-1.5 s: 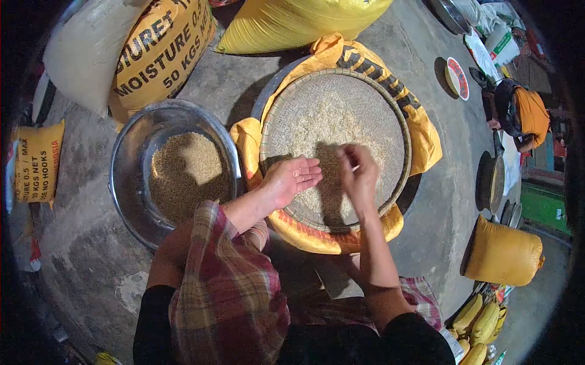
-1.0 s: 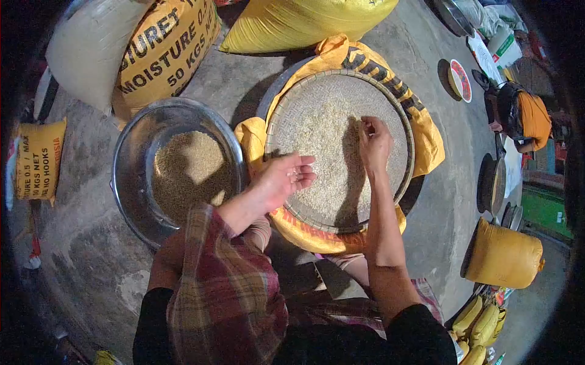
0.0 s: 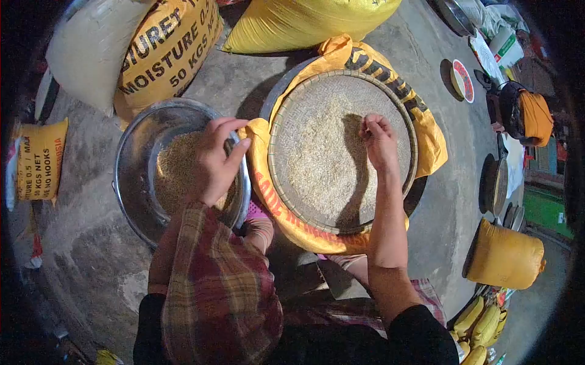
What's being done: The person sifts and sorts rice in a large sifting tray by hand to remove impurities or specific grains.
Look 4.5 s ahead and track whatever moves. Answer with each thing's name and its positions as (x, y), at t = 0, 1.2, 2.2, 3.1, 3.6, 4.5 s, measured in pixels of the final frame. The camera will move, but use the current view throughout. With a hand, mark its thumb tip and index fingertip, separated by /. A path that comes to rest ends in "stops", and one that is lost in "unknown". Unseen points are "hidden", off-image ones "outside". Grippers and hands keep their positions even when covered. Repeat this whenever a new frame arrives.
left hand: (246, 142)/(242, 122) (352, 122)/(348, 92) (340, 126)/(337, 101) (330, 142)/(327, 140) (317, 126)/(318, 122) (338, 147)/(336, 142)
right hand: (368, 119)/(367, 119) (361, 115)/(356, 105) (361, 125)/(360, 113) (364, 128)/(362, 133) (347, 128)/(351, 128) (356, 146)/(359, 146)

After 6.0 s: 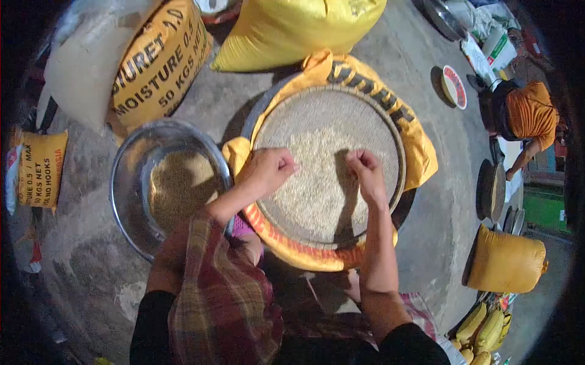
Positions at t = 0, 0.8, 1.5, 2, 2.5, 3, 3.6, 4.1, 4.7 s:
left hand: (294, 167)/(287, 166) (323, 160)/(320, 159) (318, 160)/(318, 163) (310, 169)/(320, 177) (212, 167)/(223, 169) (226, 169)/(222, 169) (280, 176)/(276, 171) (293, 152)/(289, 149) (285, 159)/(281, 158)
right hand: (349, 155)/(349, 160) (349, 153)/(350, 152) (345, 155)/(349, 150) (312, 193)/(310, 184) (359, 160)/(361, 155) (367, 165)/(364, 165) (298, 173)/(297, 166) (332, 162)/(340, 165) (314, 180)/(313, 176)

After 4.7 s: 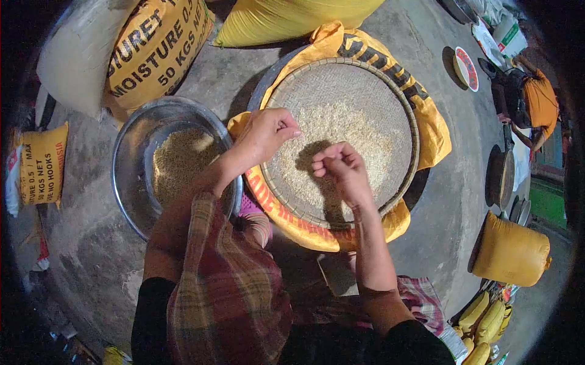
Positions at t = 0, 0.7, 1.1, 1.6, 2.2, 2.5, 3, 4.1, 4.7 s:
left hand: (295, 134)/(291, 132) (286, 143)/(284, 139) (298, 144)/(290, 140) (289, 161)/(284, 156) (286, 158)/(289, 155) (283, 167)/(281, 166) (281, 167)/(279, 165) (248, 151)/(258, 160) (251, 132)/(251, 111)
right hand: (327, 156)/(326, 152) (321, 162)/(319, 163) (304, 181)/(305, 174) (312, 177)/(314, 174) (298, 169)/(298, 160) (318, 170)/(319, 172) (303, 165)/(300, 154) (371, 157)/(372, 155) (392, 145)/(396, 148)

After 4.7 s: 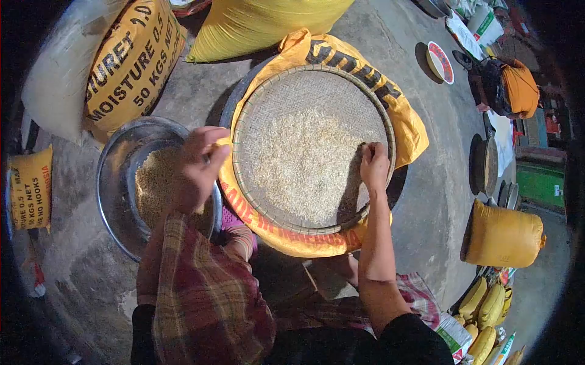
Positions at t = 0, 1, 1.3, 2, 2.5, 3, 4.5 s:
left hand: (222, 148)/(221, 127) (281, 174)/(284, 167) (279, 175)/(282, 167) (337, 124)/(341, 117) (331, 160)/(327, 155) (299, 167)/(306, 167) (196, 175)/(208, 175)
right hand: (367, 147)/(371, 149) (350, 141)/(350, 137) (315, 167)/(315, 159) (360, 157)/(356, 144) (347, 169)/(347, 171) (342, 161)/(344, 156) (330, 118)/(335, 116)

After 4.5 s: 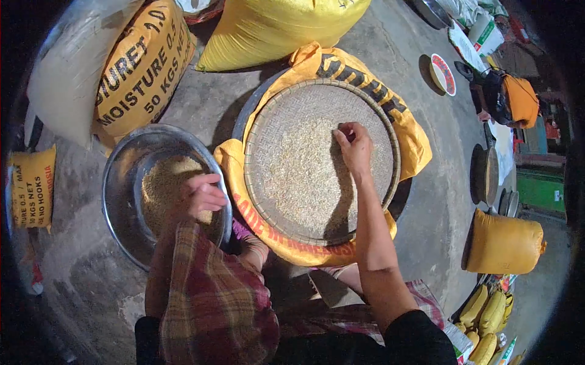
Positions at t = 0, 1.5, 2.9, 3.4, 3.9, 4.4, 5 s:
left hand: (208, 185)/(218, 185) (300, 125)/(296, 122) (315, 118)/(311, 114) (311, 119)/(304, 115) (319, 115)/(316, 113) (323, 113)/(320, 112) (312, 119)/(312, 116)
right hand: (339, 132)/(343, 130) (328, 127)/(329, 127) (328, 122)/(331, 121) (337, 120)/(340, 120) (336, 118)/(341, 119) (338, 118)/(343, 118) (331, 130)/(334, 132)

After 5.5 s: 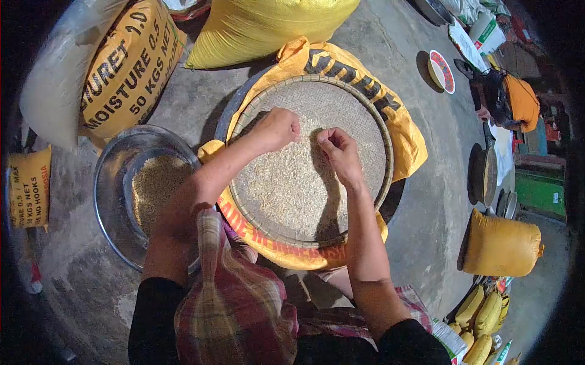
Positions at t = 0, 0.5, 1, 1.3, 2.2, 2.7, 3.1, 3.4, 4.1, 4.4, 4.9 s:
left hand: (299, 137)/(293, 135) (284, 130)/(286, 133) (296, 136)/(291, 134) (282, 141)/(280, 141) (278, 141)/(275, 142) (286, 150)/(282, 147) (272, 162)/(273, 158) (280, 155)/(278, 152) (264, 166)/(260, 161) (260, 168)/(259, 164) (264, 163)/(260, 161)
right hand: (318, 137)/(320, 140) (326, 142)/(329, 144) (317, 138)/(319, 138) (306, 124)/(309, 120) (299, 139)/(302, 136) (321, 149)/(323, 151) (292, 154)/(292, 148) (297, 159)/(299, 153) (284, 167)/(283, 161) (298, 164)/(298, 163) (276, 186)/(275, 178)

